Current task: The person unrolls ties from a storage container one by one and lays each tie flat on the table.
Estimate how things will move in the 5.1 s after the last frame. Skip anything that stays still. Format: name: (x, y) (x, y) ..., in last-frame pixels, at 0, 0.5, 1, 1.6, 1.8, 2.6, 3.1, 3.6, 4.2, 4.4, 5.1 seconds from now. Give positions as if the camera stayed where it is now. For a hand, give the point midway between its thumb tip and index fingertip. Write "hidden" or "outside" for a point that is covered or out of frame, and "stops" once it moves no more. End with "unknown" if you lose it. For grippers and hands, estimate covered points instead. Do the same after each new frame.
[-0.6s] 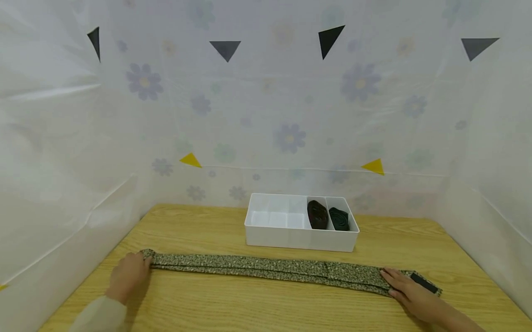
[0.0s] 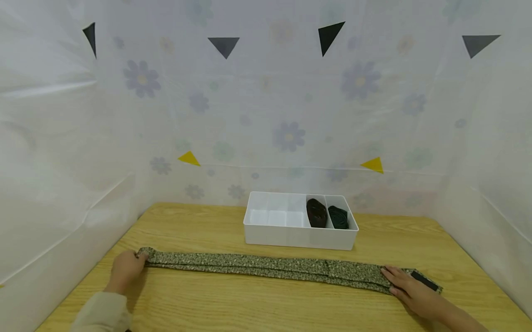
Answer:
left hand: (143, 261) (140, 255) (140, 251) (140, 249) (140, 249) (150, 246) (191, 232) (220, 229) (253, 228) (263, 230) unknown
right hand: (385, 280) (385, 280) (385, 278) (385, 277) (386, 278) (384, 270) (373, 241) (361, 232) (344, 225) (338, 223) (324, 218)

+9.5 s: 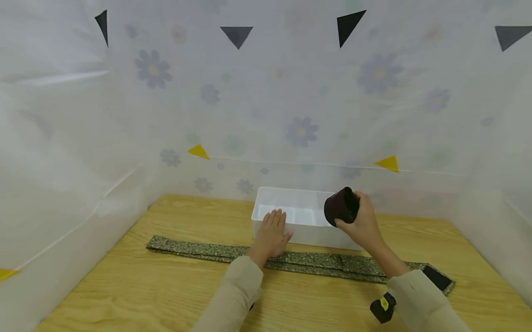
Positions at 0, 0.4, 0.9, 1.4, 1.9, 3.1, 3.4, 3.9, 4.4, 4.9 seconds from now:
dark maroon patterned tie: (341, 207) (346, 221) (344, 241) (331, 261) (330, 283) (323, 287) (323, 288) (330, 292) (328, 302) (327, 299)
left hand: (291, 222) (290, 222) (291, 234) (323, 259) (338, 277) (322, 277) (316, 281) (316, 286) (332, 302) (327, 299)
right hand: (347, 207) (352, 220) (351, 236) (334, 255) (324, 263) (340, 280) (344, 281) (358, 286) (334, 296) (330, 299)

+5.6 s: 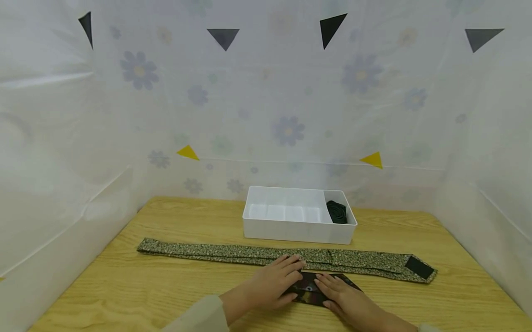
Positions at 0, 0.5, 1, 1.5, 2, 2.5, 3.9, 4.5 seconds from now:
dark maroon patterned tie: (308, 289) (302, 288) (297, 287) (295, 287) (294, 287) (291, 286) (285, 285) (286, 285)
left hand: (303, 287) (292, 282) (282, 280) (277, 281) (274, 283) (264, 276) (239, 271) (238, 267)

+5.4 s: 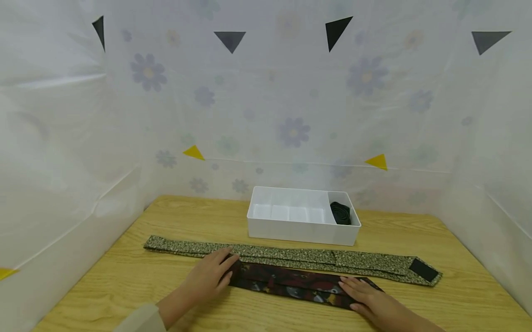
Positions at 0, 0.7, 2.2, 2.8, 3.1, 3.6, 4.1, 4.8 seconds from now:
left hand: (238, 264) (238, 266) (226, 261) (222, 263) (220, 266) (218, 265) (216, 272) (203, 266)
right hand: (346, 295) (353, 295) (365, 297) (369, 297) stops

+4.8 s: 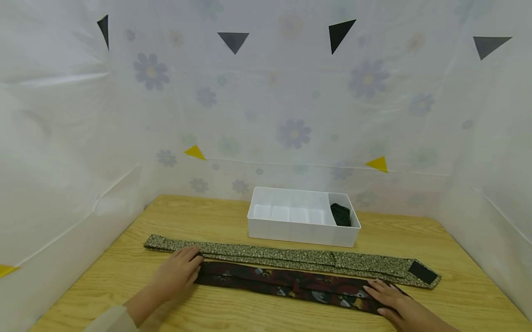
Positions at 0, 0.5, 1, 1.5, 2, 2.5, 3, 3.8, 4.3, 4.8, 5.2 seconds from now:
left hand: (204, 266) (196, 262) (189, 263) (183, 261) (173, 260) (169, 258) (159, 260) (149, 256) (150, 263) (153, 261) (156, 262)
right hand: (372, 298) (377, 299) (381, 299) (384, 299) (388, 300) (393, 301) (395, 301) (401, 302) (405, 302) (410, 302) (414, 303)

